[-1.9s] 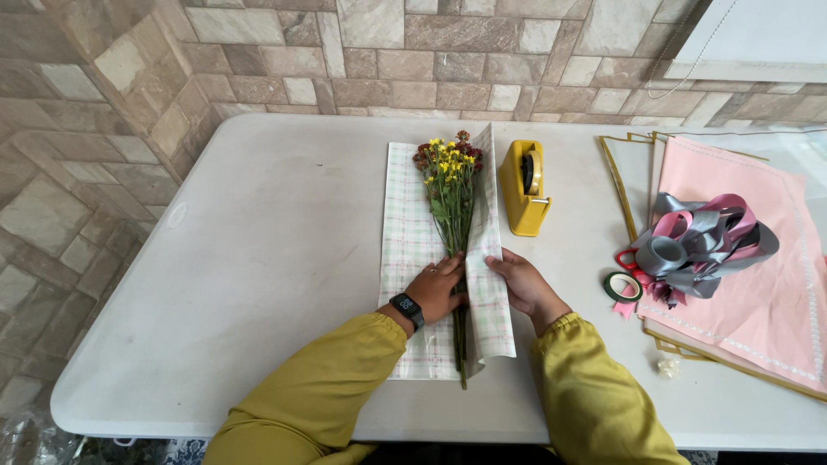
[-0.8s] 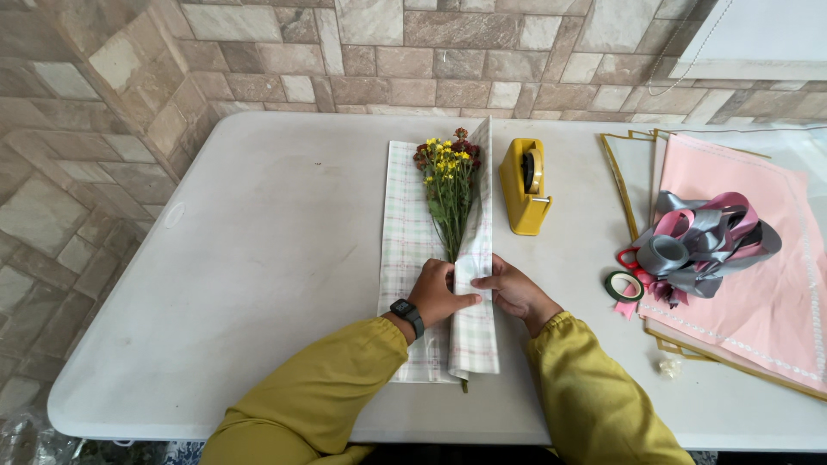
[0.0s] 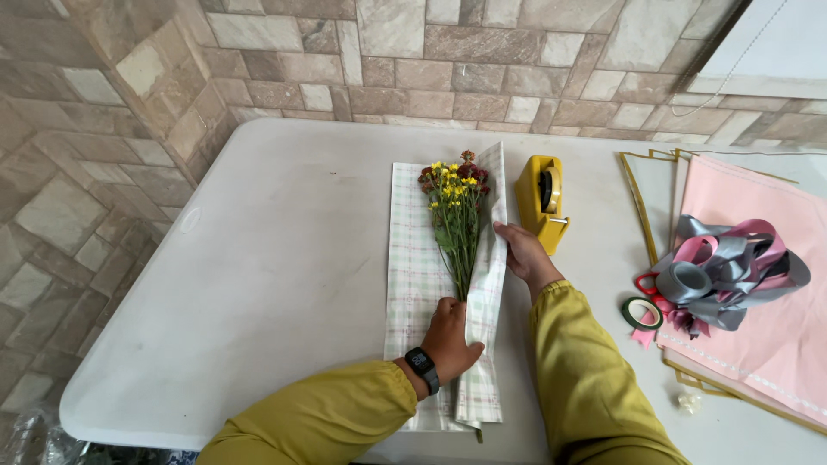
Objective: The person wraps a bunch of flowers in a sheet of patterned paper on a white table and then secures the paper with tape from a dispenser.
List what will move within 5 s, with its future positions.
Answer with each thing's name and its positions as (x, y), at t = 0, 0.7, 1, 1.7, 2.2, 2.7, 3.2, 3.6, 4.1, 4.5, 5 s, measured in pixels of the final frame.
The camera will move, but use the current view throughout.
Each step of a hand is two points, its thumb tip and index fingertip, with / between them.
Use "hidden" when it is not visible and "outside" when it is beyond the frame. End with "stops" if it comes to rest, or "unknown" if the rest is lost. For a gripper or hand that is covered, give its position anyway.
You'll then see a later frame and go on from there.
bunch of yellow and dark red flowers: (456, 226) (451, 228) (450, 230) (439, 220) (440, 225) (441, 225) (446, 223) (447, 217) stops
left hand: (480, 342)/(465, 309) (484, 359)/(467, 330) (483, 370)/(467, 338) (466, 365)/(454, 337) (469, 367)/(455, 334) (471, 352)/(458, 317) (467, 352)/(455, 287) (479, 333)/(450, 283) (461, 310)/(447, 276) (461, 309)/(442, 262) (465, 310)/(482, 302)
right hand: (497, 220)/(491, 227) (497, 219)/(489, 218) (494, 212)/(487, 209) (485, 188)/(480, 189) (477, 215)/(494, 192) (455, 306)/(468, 276) (470, 340)/(463, 302) (469, 335)/(463, 294) (454, 337)/(462, 292) (451, 369)/(463, 315) (451, 381)/(460, 328)

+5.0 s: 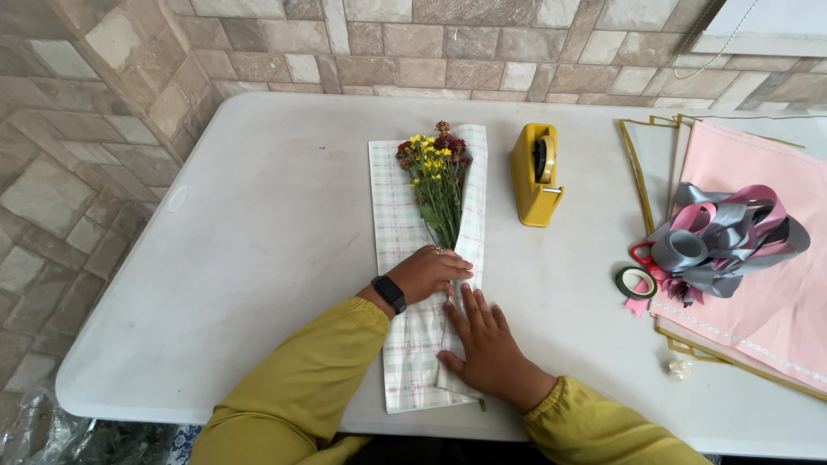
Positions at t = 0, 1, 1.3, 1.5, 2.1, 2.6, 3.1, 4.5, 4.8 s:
left hand: (455, 284)/(472, 276) (455, 286)/(473, 289) (468, 287)/(474, 282) (466, 280)/(475, 280) (460, 292)/(478, 274) (461, 299)/(487, 278) (466, 306)/(466, 275) (481, 323)/(477, 319) (481, 324)/(473, 323)
right hand: (440, 354)/(449, 302) (448, 367)/(443, 321) (475, 309)/(456, 312) (473, 309)/(454, 312) (456, 310)/(456, 284) (459, 311)/(456, 294) (471, 306)/(457, 286) (529, 236)/(527, 222) (552, 177)/(554, 186)

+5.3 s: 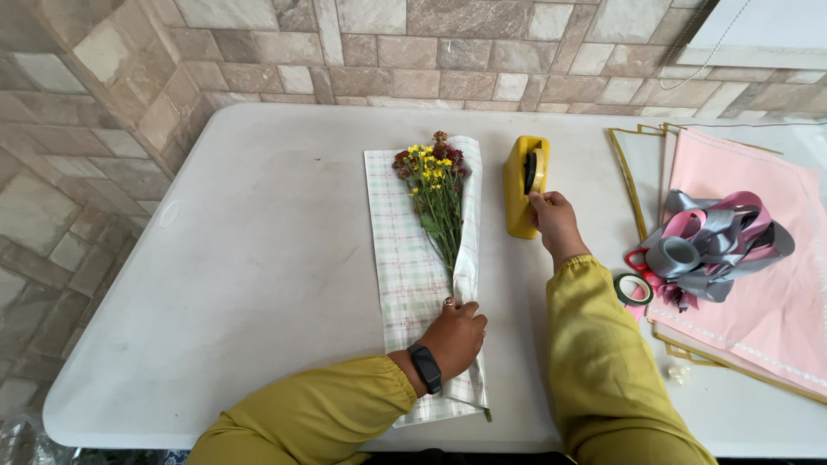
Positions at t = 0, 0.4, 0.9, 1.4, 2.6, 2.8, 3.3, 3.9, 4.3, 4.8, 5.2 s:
strip of clear tape: hidden hidden (533, 220) (489, 273) (458, 290) (459, 291) (463, 294) (467, 297) (482, 296) (474, 298) (472, 298)
left hand: (484, 336)/(476, 333) (486, 336)/(479, 331) (488, 333)/(481, 328) (486, 333)/(479, 323) (481, 336)/(463, 304) (481, 334)/(466, 307) (480, 334)/(465, 303) stops
right hand: (535, 194)/(535, 199) (548, 197)/(543, 202) (533, 220)/(527, 230) (503, 266)/(495, 265) (452, 306)/(457, 305) (459, 307)/(464, 308) (474, 306)/(476, 309) (467, 304)/(466, 302) (496, 303)/(499, 305) (481, 301)/(480, 298) (471, 303)/(478, 298)

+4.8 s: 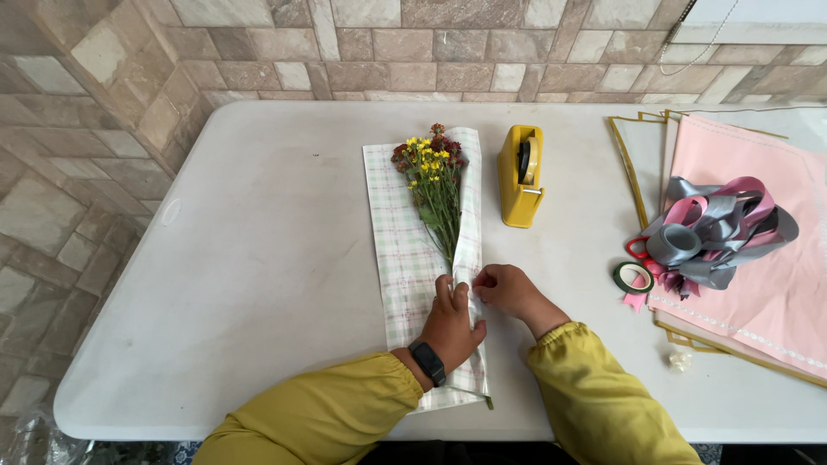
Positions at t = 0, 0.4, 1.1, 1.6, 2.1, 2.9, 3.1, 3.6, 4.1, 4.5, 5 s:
left hand: (478, 322)/(465, 291) (479, 320)/(468, 291) (484, 309)/(457, 264) (475, 320)/(452, 274) (438, 296)/(430, 271) (409, 274)/(359, 247) (407, 265)/(365, 251) (431, 267)/(393, 261) (425, 275)/(424, 270) (433, 273)/(435, 278) (433, 253)/(429, 267)
right hand: (478, 290)/(478, 287) (468, 292)/(476, 287) (476, 298)/(480, 294) (469, 292)/(478, 281) (453, 311)/(444, 300) (445, 311)/(440, 303) (446, 310)/(440, 302) (444, 309)/(440, 286) (447, 298)/(445, 284) (441, 296)/(447, 279) (443, 288)/(450, 276)

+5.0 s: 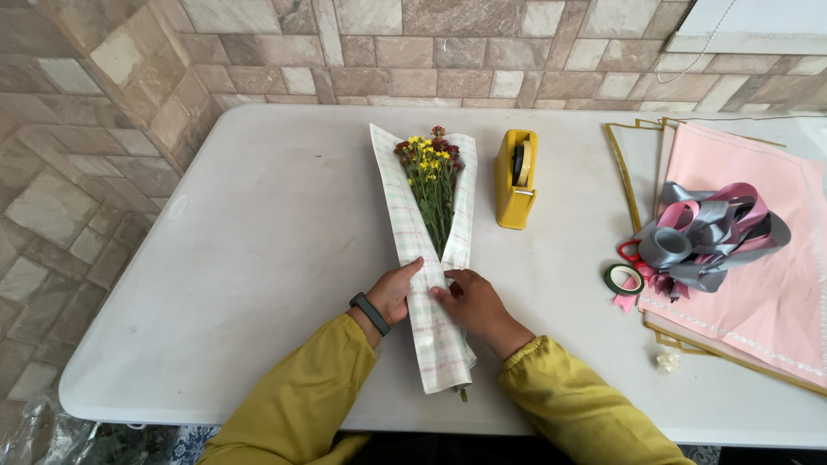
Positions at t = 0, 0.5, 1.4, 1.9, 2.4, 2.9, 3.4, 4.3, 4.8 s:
left hand: (429, 253)/(426, 267) (435, 266)/(440, 266) (398, 134)/(390, 153) (396, 131)/(395, 156) (404, 164)/(403, 167) (430, 266)/(406, 261) (456, 312)/(401, 258) (460, 315)/(447, 279) (444, 298)/(455, 276)
right hand: (438, 286)/(446, 275) (430, 303)/(449, 276) (436, 321)/(452, 275) (439, 324)/(451, 280) (442, 328)/(455, 283) (444, 326)/(452, 280) (457, 328)/(458, 279) (462, 300)/(461, 276) (483, 348)/(476, 330)

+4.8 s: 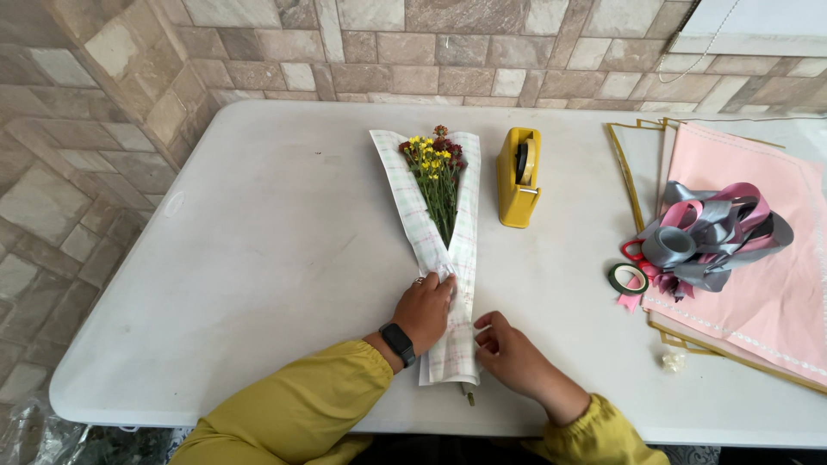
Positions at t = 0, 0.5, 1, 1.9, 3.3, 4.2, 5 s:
left hand: (443, 298)/(454, 276) (452, 298)/(455, 277) (464, 308)/(453, 277) (461, 316)/(448, 281) (477, 327)/(451, 276) (475, 318)/(466, 287) (477, 324)/(466, 288)
right hand: (482, 348)/(475, 330) (476, 366)/(477, 376) (485, 377)/(481, 389) (462, 295)/(452, 279) (455, 309)/(452, 270) (477, 277)/(472, 249) (536, 182)/(529, 187)

